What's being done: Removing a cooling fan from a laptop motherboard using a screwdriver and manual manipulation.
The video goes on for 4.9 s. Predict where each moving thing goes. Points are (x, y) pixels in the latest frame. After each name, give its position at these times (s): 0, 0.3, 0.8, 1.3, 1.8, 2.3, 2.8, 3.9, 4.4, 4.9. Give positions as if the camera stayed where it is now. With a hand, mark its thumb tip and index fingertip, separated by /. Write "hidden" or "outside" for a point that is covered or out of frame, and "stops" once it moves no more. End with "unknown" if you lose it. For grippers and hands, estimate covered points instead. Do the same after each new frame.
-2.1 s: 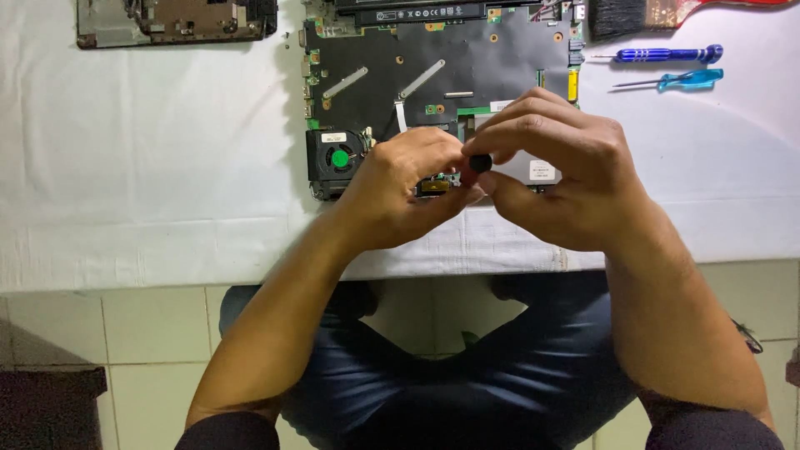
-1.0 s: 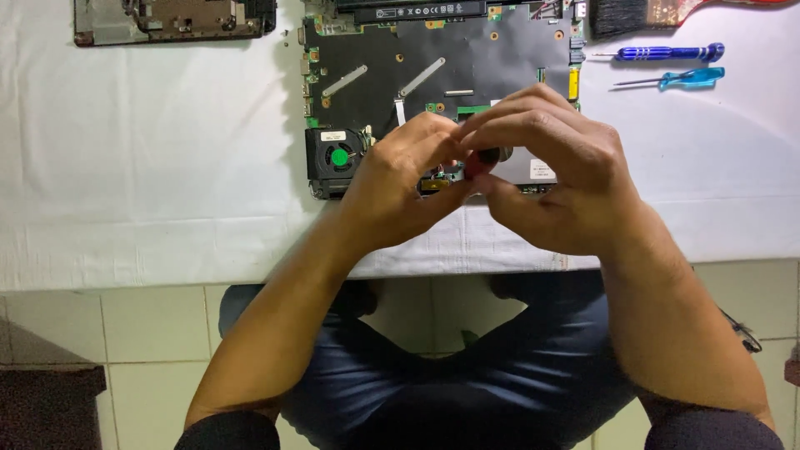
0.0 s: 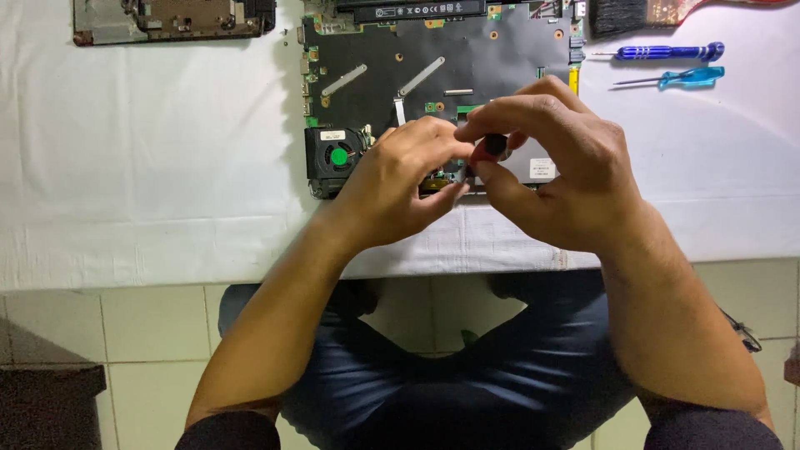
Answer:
red-handled screwdriver: (484, 154) (483, 152) (479, 160) (489, 165) (492, 165) (484, 150) (488, 152) (547, 110) hidden hidden
left hand: (465, 186)/(474, 154) (454, 191)/(453, 181) (461, 188)/(455, 181) (458, 188)/(449, 184) (473, 181)/(468, 180) (457, 196)/(453, 178) (456, 192)/(450, 184) (385, 137)/(385, 134) (395, 147)/(390, 150) (430, 185)/(425, 185)
right hand: (481, 154)/(471, 126) (503, 160)/(479, 99) (466, 148)/(469, 156) (526, 182)/(462, 138) (480, 174)/(455, 129) (468, 156)/(490, 101) (496, 151)/(500, 97) (584, 96)/(657, 48) (518, 145)/(480, 156) (427, 177)/(427, 174)

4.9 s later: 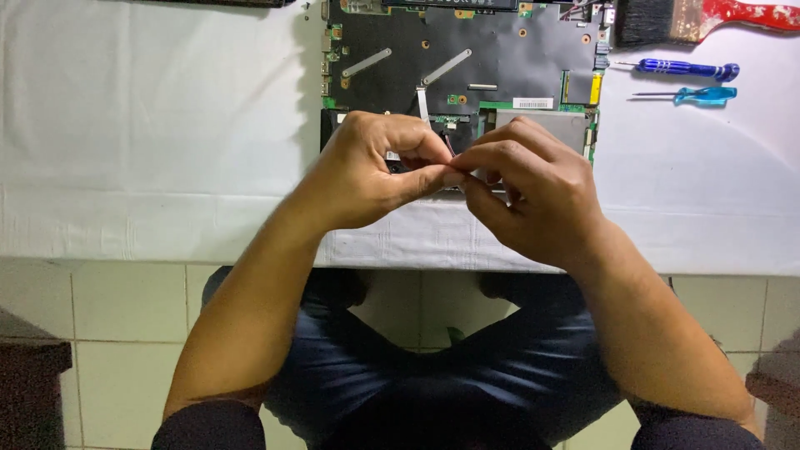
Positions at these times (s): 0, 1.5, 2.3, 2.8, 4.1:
left hand: (459, 177)/(453, 177) (257, 45)/(265, 33) (374, 184)/(385, 168) (382, 187)/(380, 170) (387, 183)/(383, 170)
right hand: (455, 170)/(458, 166) (458, 167)/(466, 167) (522, 146)/(484, 121) (497, 141)/(494, 102) (459, 187)/(461, 173)

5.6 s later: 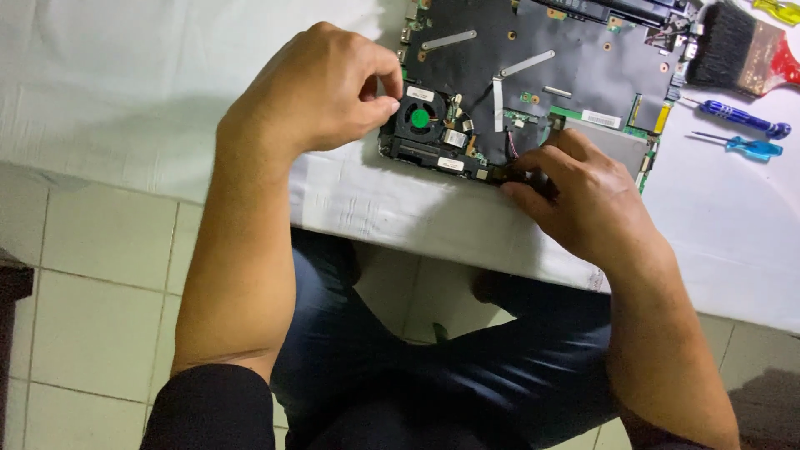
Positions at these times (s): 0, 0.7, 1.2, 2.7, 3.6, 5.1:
left hand: (374, 103)/(383, 109) (412, 158)/(434, 154) (430, 162)/(434, 155) (440, 162)/(440, 154) (444, 169)/(435, 156) (362, 126)/(391, 117)
right hand: (511, 188)/(520, 163) (509, 185)/(505, 161) (492, 186)/(493, 163) (524, 166)/(518, 162) (495, 184)/(504, 164) (493, 189)/(497, 172)

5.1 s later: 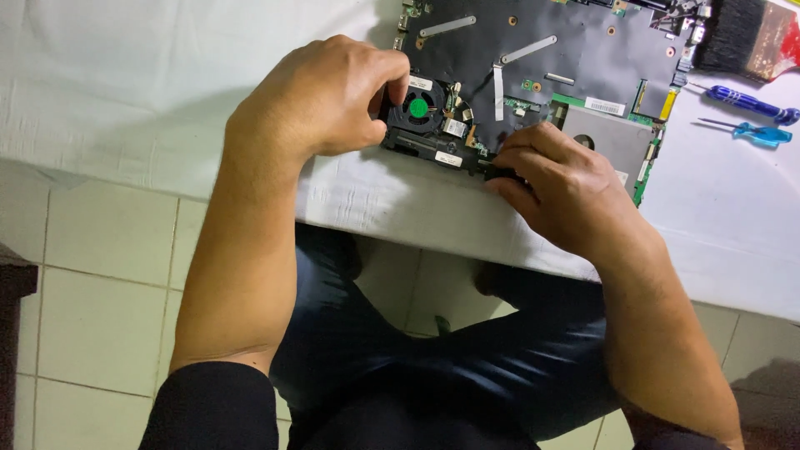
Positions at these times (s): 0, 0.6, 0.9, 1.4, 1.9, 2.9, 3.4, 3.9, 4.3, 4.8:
left hand: (358, 117)/(388, 107) (351, 116)/(383, 113) (359, 111)/(387, 110) (358, 122)/(374, 115) (349, 106)/(387, 119) (358, 112)/(387, 126) (356, 108)/(377, 124) (364, 107)/(374, 122) (398, 139)/(386, 127) (422, 147)/(409, 131)
right hand: (493, 180)/(497, 162) (493, 182)/(497, 160) (492, 181)/(496, 164) (500, 164)/(499, 150) (499, 169)/(499, 152) (508, 164)/(491, 152) (509, 166)/(494, 156) (511, 166)/(494, 152) (509, 169)/(499, 156) (574, 135)/(574, 69)

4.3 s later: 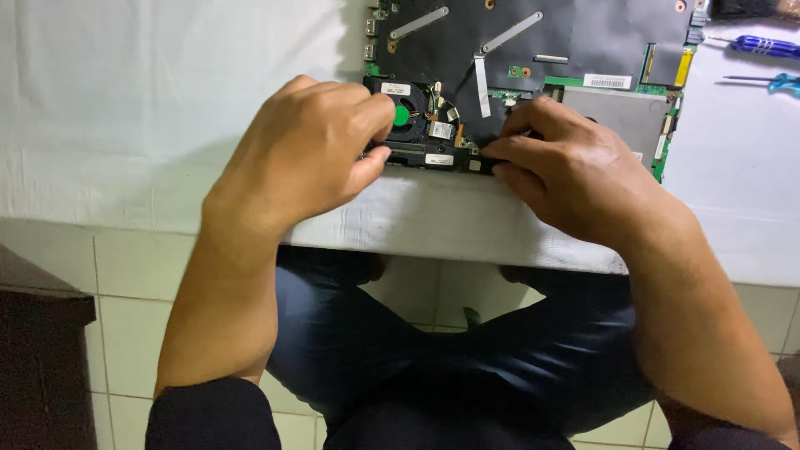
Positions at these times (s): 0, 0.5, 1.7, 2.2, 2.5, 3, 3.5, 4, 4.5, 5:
red-handled screwdriver: hidden (566, 110) (447, 81) (444, 99) (422, 87) (423, 108) (412, 111) (407, 109) (416, 106) (424, 103)
left hand: (380, 150)/(364, 140) (407, 154)/(388, 141) (431, 130)/(420, 123) (429, 129)/(412, 128) (423, 133)/(437, 93) (453, 131)/(439, 108) (451, 125)/(412, 111) (422, 136)/(432, 131) (425, 148)/(431, 137) (428, 135)/(427, 125)
right hand: (501, 165)/(489, 152) (564, 123)/(551, 53) (491, 111)/(519, 58) (455, 111)/(479, 64) (411, 77)/(423, 60) (414, 111)/(417, 95) (393, 120)/(412, 114) (380, 113)/(410, 106) (418, 132)/(394, 136) (426, 94)/(414, 72)

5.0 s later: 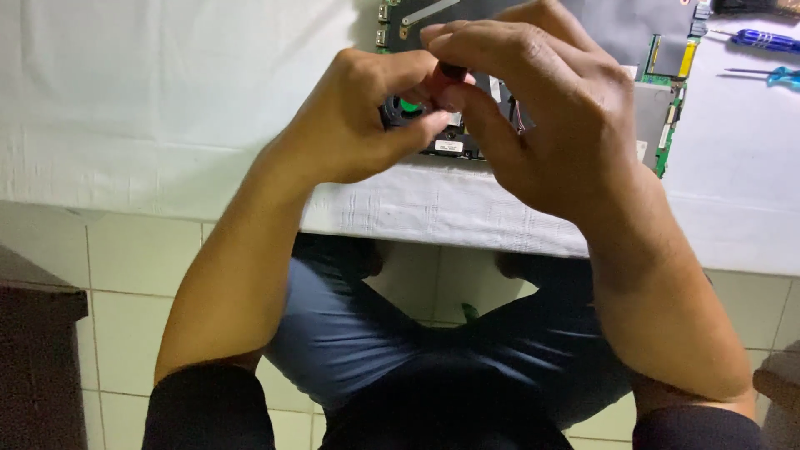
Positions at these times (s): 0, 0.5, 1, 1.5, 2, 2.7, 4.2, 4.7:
red-handled screwdriver: (445, 82) (440, 82) (433, 83) (422, 76) (445, 77) (451, 73) (467, 76) (473, 74)
left hand: (445, 117)/(444, 108) (458, 117)/(440, 89) (463, 114)/(423, 97) (450, 102)/(430, 84) (446, 100)/(451, 92) (455, 101)/(440, 81) (421, 130)/(427, 123) (424, 123)/(416, 128)
right hand: (451, 71)/(441, 48) (416, 102)/(431, 48) (417, 98)/(427, 68) (433, 84)/(429, 52) (454, 64)/(450, 47) (461, 79)/(461, 10) (454, 84)/(467, 43) (456, 82)/(468, 44)

